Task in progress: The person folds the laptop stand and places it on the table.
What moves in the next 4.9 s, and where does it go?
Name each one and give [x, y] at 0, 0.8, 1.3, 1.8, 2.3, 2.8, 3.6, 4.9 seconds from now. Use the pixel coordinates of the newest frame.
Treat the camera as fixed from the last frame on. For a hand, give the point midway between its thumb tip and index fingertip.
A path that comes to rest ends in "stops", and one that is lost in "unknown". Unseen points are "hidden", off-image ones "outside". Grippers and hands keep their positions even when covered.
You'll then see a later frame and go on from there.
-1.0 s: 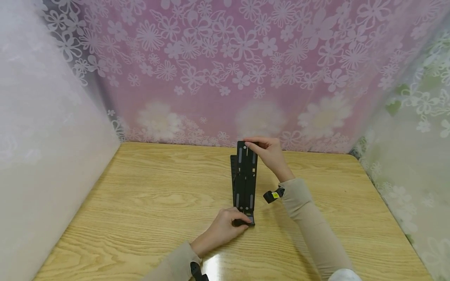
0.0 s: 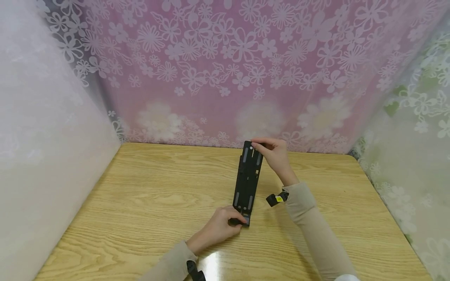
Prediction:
left hand: [249, 224] [243, 222] [245, 223] [242, 223] [237, 218] [232, 213] [227, 208] [227, 210]
right hand: [257, 142] [263, 143] [264, 144] [269, 145] [274, 145] [278, 147] [280, 150] [281, 152]

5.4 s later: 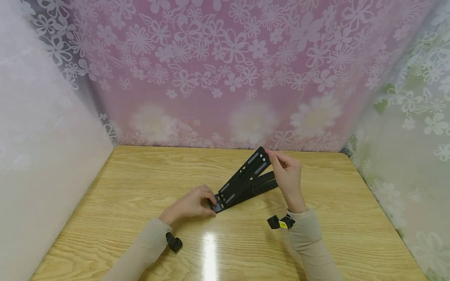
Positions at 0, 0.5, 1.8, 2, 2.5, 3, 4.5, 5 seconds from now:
left hand: [221, 210] [221, 210] [213, 198] [212, 197] [212, 194] [212, 194] [239, 175] [248, 177]
right hand: [273, 152] [273, 153] [269, 155] [269, 155] [270, 155] [271, 156] [268, 185] [269, 186]

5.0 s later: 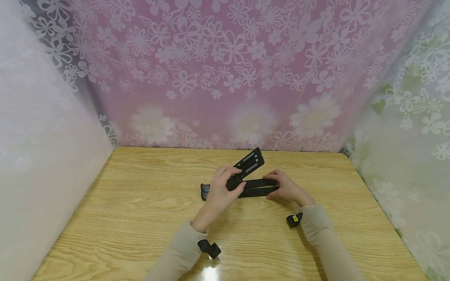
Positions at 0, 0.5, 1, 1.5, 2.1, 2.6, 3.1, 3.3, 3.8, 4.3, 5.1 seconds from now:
left hand: [248, 177] [250, 179] [248, 179] [247, 180] [247, 180] [248, 180] [247, 178] [247, 177] [244, 176] [242, 175] [240, 172]
right hand: [269, 187] [269, 186] [268, 187] [269, 185] [270, 189] [270, 189] [271, 191] [271, 192] [269, 197] [268, 199] [265, 204]

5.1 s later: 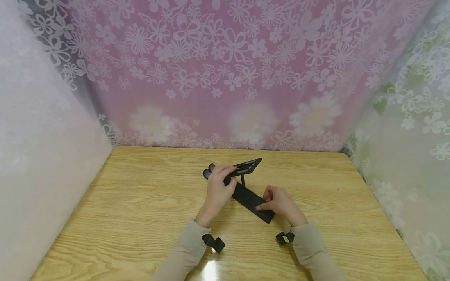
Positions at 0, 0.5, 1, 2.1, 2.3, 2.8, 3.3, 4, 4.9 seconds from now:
right hand: [265, 204] [263, 208] [262, 207] [255, 210] [254, 211] [251, 211] [247, 213] stops

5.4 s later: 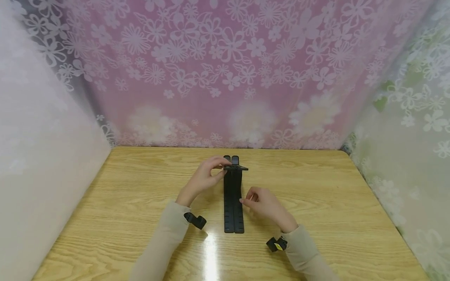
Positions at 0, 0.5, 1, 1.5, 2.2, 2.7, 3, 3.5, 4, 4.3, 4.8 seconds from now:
right hand: [248, 201] [250, 179] [246, 175] [245, 176] [244, 174] [244, 172] stops

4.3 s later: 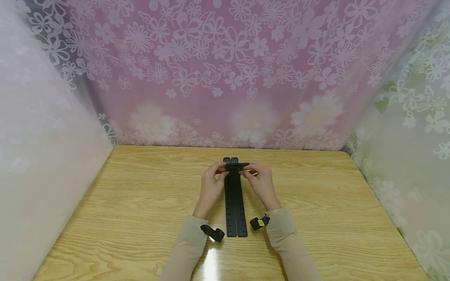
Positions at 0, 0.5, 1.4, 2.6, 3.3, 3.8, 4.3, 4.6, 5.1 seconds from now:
black folding laptop stand: [234, 181] [234, 182] [234, 183] [234, 186] [234, 190] [235, 192] stops
left hand: [232, 167] [232, 168] [233, 168] [230, 175] [230, 180] [234, 183] stops
right hand: [245, 170] [245, 170] [245, 171] [245, 176] [245, 181] [246, 185] [247, 188] [247, 190] [247, 194]

